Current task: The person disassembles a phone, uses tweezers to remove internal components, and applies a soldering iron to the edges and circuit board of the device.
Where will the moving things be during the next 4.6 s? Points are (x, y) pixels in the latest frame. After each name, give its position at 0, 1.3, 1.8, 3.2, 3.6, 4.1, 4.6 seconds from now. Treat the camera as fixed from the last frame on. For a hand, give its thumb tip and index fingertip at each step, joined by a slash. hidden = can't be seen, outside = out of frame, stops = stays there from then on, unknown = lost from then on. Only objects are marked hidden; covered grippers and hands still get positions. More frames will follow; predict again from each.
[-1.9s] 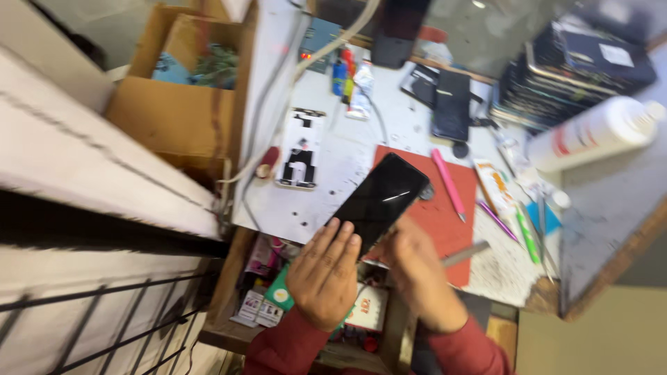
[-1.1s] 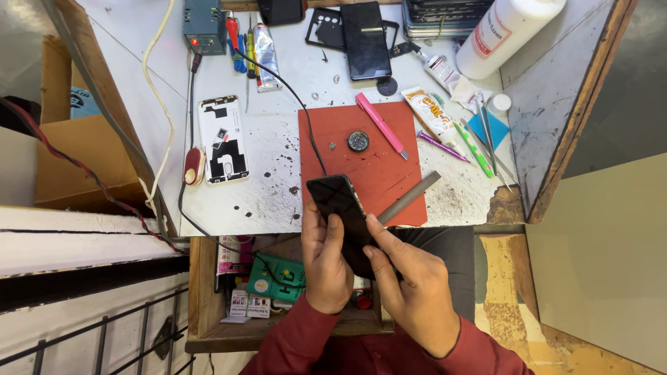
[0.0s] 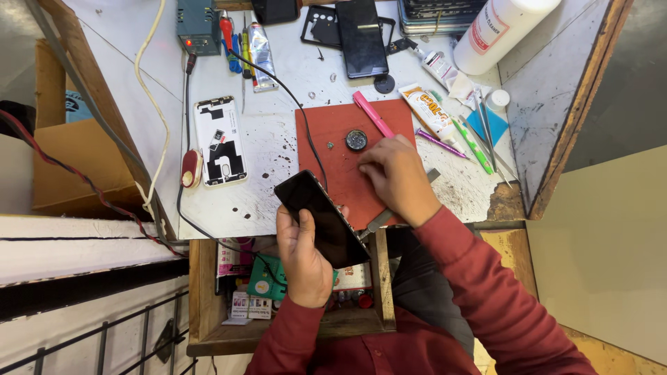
black smartphone: (322, 219) (320, 192) (342, 178) (342, 179) (334, 180) (338, 185) (340, 187)
long metal tweezers: (485, 130) (464, 121) (442, 155) (399, 131) (415, 166) (411, 195) (408, 208)
left hand: (306, 212)/(304, 190) (306, 181)/(302, 157) (327, 160)/(340, 143) (334, 160)/(346, 153) (323, 164)/(331, 153) (334, 173)/(330, 149) (340, 177)/(330, 154)
right hand: (366, 169)/(366, 164) (471, 130)/(470, 112) (426, 145)/(425, 130) (369, 135)/(369, 129) (396, 164)/(396, 155) (385, 190)/(388, 187) (379, 198)/(383, 193)

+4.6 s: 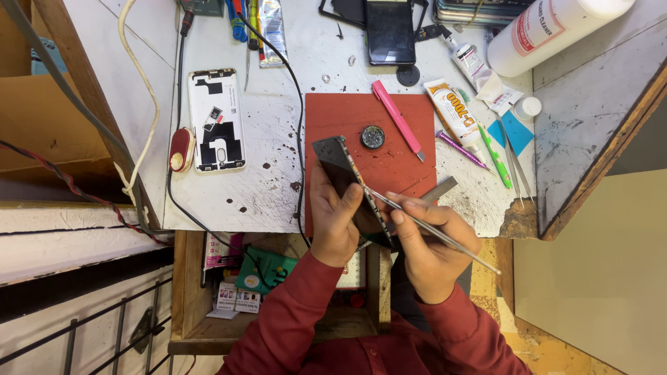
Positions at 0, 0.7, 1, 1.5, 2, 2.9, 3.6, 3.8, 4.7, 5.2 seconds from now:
long metal tweezers: (434, 230) (477, 239) (484, 204) (446, 191) (442, 193) (441, 192) (467, 197) (463, 192) (462, 185) (463, 184)
left hand: (357, 185)/(345, 154) (348, 187)/(343, 150) (345, 183)/(343, 148) (349, 182)/(344, 151) (370, 191)/(360, 161) (370, 190)/(361, 159) (367, 188)/(359, 155) (367, 189)/(361, 157) stops
right hand: (399, 213)/(405, 208) (448, 217)/(446, 218) (479, 190)/(450, 199) (431, 179)/(408, 189) (391, 197)/(390, 195) (392, 198)/(390, 196) (425, 200)/(427, 190) (421, 198)/(422, 187) stops

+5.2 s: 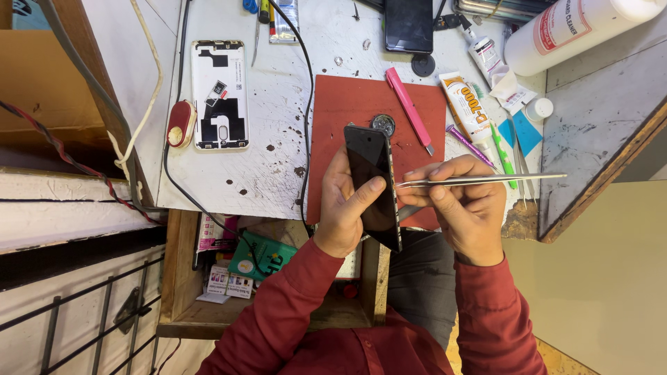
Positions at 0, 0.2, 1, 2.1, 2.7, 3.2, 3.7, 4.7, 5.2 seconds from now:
black smartphone: (373, 187) (373, 188) (373, 188) (373, 187) (373, 188) (373, 187) (373, 187) (364, 176) (367, 173)
long metal tweezers: (480, 180) (480, 181) (481, 182) (480, 180) (481, 181) (482, 179) (481, 181) (458, 138) (436, 132)
left hand: (381, 181)/(377, 150) (381, 180)/(377, 149) (381, 180)/(375, 148) (381, 180)/(374, 147) (381, 180)/(376, 150) (382, 180)/(376, 149) (382, 180)/(375, 145) (359, 163)/(358, 136) (365, 160)/(361, 133)
right hand: (435, 186)/(436, 175) (434, 187)/(437, 177) (433, 187)/(436, 177) (433, 187)/(435, 176) (434, 187)/(434, 177) (439, 185)/(439, 174) (436, 187)/(438, 176) (413, 135)/(419, 129) (398, 125)/(400, 119)

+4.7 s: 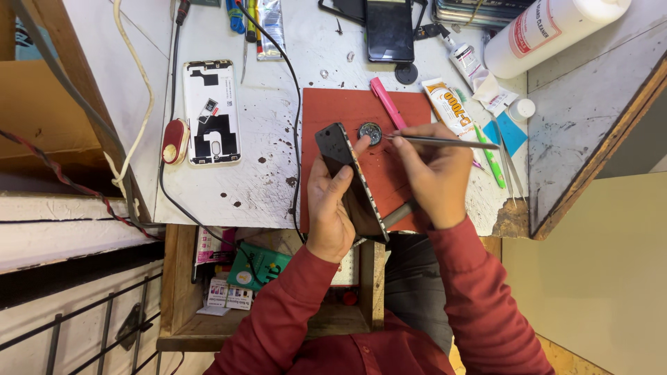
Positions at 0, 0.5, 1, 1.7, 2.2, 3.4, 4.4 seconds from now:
long metal tweezers: (442, 142) (420, 137) (435, 136) (422, 140) (440, 170) (441, 228) (476, 208)
left hand: (346, 170)/(345, 145) (352, 167)/(349, 141) (353, 168)/(349, 141) (358, 166)/(352, 142) (353, 166)/(348, 143) (370, 182)/(352, 158) (348, 175)/(348, 158)
right hand: (399, 140)/(404, 135) (383, 132)/(385, 126) (394, 136)/(397, 128) (388, 134)/(389, 130) (406, 160)/(410, 152) (397, 206)/(404, 201) (441, 184)/(427, 189)

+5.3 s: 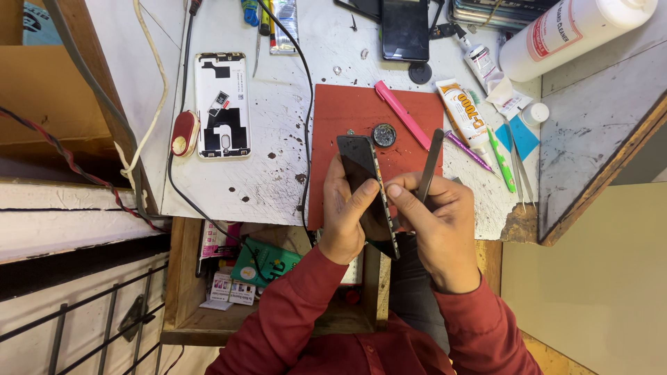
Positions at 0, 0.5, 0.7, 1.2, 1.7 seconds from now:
black smartphone: (368, 196) (371, 197) (370, 197) (370, 180) (409, 119)
long metal tweezers: (427, 175) (431, 177) (432, 180) (411, 191) (438, 155)
left hand: (375, 182)/(368, 151) (379, 185)/(370, 157) (380, 185)/(371, 158) (367, 167)/(359, 139) (308, 202)/(290, 191)
right hand: (392, 191)/(388, 189) (395, 193)/(391, 192) (396, 193)/(391, 192) (395, 209)/(403, 204) (423, 153)/(432, 149)

